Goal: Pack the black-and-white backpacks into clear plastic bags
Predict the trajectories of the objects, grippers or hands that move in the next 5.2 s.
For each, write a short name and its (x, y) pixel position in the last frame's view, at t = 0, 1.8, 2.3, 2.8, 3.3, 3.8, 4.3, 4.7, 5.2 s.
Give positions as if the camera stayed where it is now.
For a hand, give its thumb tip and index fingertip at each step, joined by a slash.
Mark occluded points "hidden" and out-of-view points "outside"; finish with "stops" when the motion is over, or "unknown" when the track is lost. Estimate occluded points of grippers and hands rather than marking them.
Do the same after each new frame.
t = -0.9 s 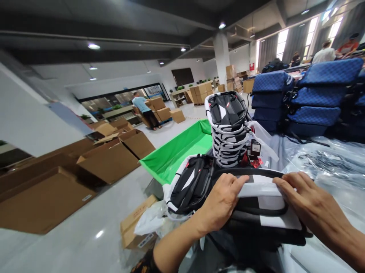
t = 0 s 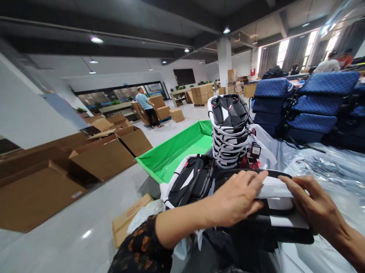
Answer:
black-and-white shark backpack: (261, 212) hidden hidden (233, 195) (255, 214) (256, 215) (257, 216) (256, 220) (267, 217)
long translucent white wrapping sheet: (274, 191) hidden hidden (232, 168) (260, 188) (267, 193) (266, 193) (267, 194) (279, 195)
right hand: (291, 189)/(278, 177) outside outside outside (292, 159)/(290, 175) (286, 165)/(283, 180) (272, 175)/(281, 185) (280, 173)/(277, 182) (295, 187)/(272, 176)

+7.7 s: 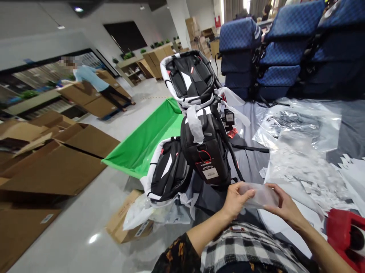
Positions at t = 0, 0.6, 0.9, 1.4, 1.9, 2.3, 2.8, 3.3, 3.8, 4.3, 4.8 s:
small translucent white wrapping sheet: (258, 196) (245, 198) (236, 194) (210, 162) (209, 162) (212, 163) (210, 165) (208, 165) (211, 162) (215, 157) (201, 156)
left hand: (257, 190)/(253, 191) (208, 164)/(200, 161) (190, 162)/(189, 165) (206, 166)/(207, 162) (193, 146)/(187, 149) (193, 147)/(186, 148) (190, 151)/(185, 150) (192, 154)/(186, 157) (192, 148)/(193, 151) (194, 138)/(195, 142) (192, 136)/(192, 145)
right hand: (262, 199)/(263, 189) (248, 188)/(248, 185) (228, 176)/(232, 177) (207, 139)/(216, 142) (210, 144)/(216, 144) (213, 140)/(221, 143) (210, 141)/(217, 143) (209, 141)/(217, 143) (209, 140)/(219, 143) (212, 133)/(224, 137) (187, 146)/(199, 147)

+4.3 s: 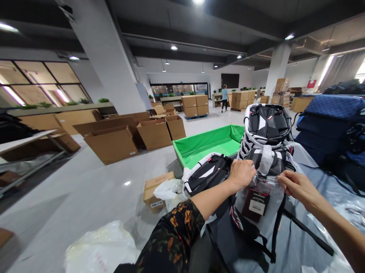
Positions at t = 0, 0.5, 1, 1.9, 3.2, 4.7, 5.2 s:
small translucent white wrapping sheet: (265, 196) (254, 186) (252, 182) (257, 178) (254, 184) hidden hidden
left hand: (252, 169)/(253, 173) (254, 167)/(250, 173) (250, 174)/(249, 178) (257, 183)/(257, 182) (265, 179)/(260, 185) unknown
right hand: (274, 175)/(282, 185) (251, 171)/(255, 178) (257, 175)/(249, 174) (263, 172)/(254, 169) (265, 179)/(260, 177) unknown

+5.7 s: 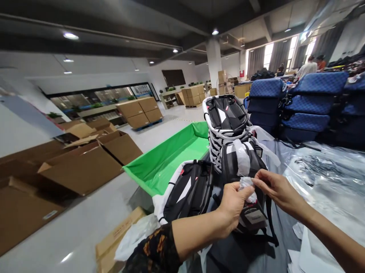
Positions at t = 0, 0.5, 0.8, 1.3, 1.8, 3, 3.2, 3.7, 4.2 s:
black-and-white shark backpack: (243, 182) (243, 182) (243, 182) (243, 182) (243, 182) (258, 227) (263, 229) (256, 218) (253, 206)
left hand: (261, 185)/(254, 189) (252, 176)/(250, 188) (249, 179)/(249, 185) (241, 179)/(249, 194) (243, 182)/(255, 207) outside outside (215, 179)/(215, 186) (210, 177)/(211, 181)
right hand: (250, 177)/(257, 185) (253, 182)/(256, 183) (249, 184)/(255, 183) (245, 187)/(248, 190) (250, 185)/(257, 207) (302, 207)/(295, 200) (243, 215)/(242, 207) (222, 245)/(215, 233) (215, 186)/(220, 191)

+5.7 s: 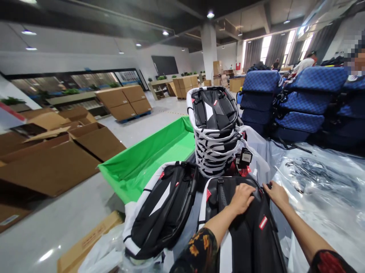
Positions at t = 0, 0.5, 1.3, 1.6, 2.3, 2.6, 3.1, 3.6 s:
black-and-white shark backpack: (240, 227) (238, 228) (238, 238) (239, 235) (239, 230) (239, 234) (241, 226) (245, 218)
left hand: (252, 196)/(256, 190) (265, 199)/(264, 199) (258, 213)/(260, 212) (257, 261)/(257, 253) (224, 194)/(227, 186) (222, 197)/(226, 196) (247, 206)/(241, 189) (246, 204)/(242, 188)
right hand: (263, 177)/(268, 184) (260, 211)/(262, 209) (252, 185)/(254, 183) (238, 186)/(240, 181) (247, 196)/(247, 186) (245, 202)/(245, 195) (244, 188)/(244, 185) (253, 182)/(249, 177)

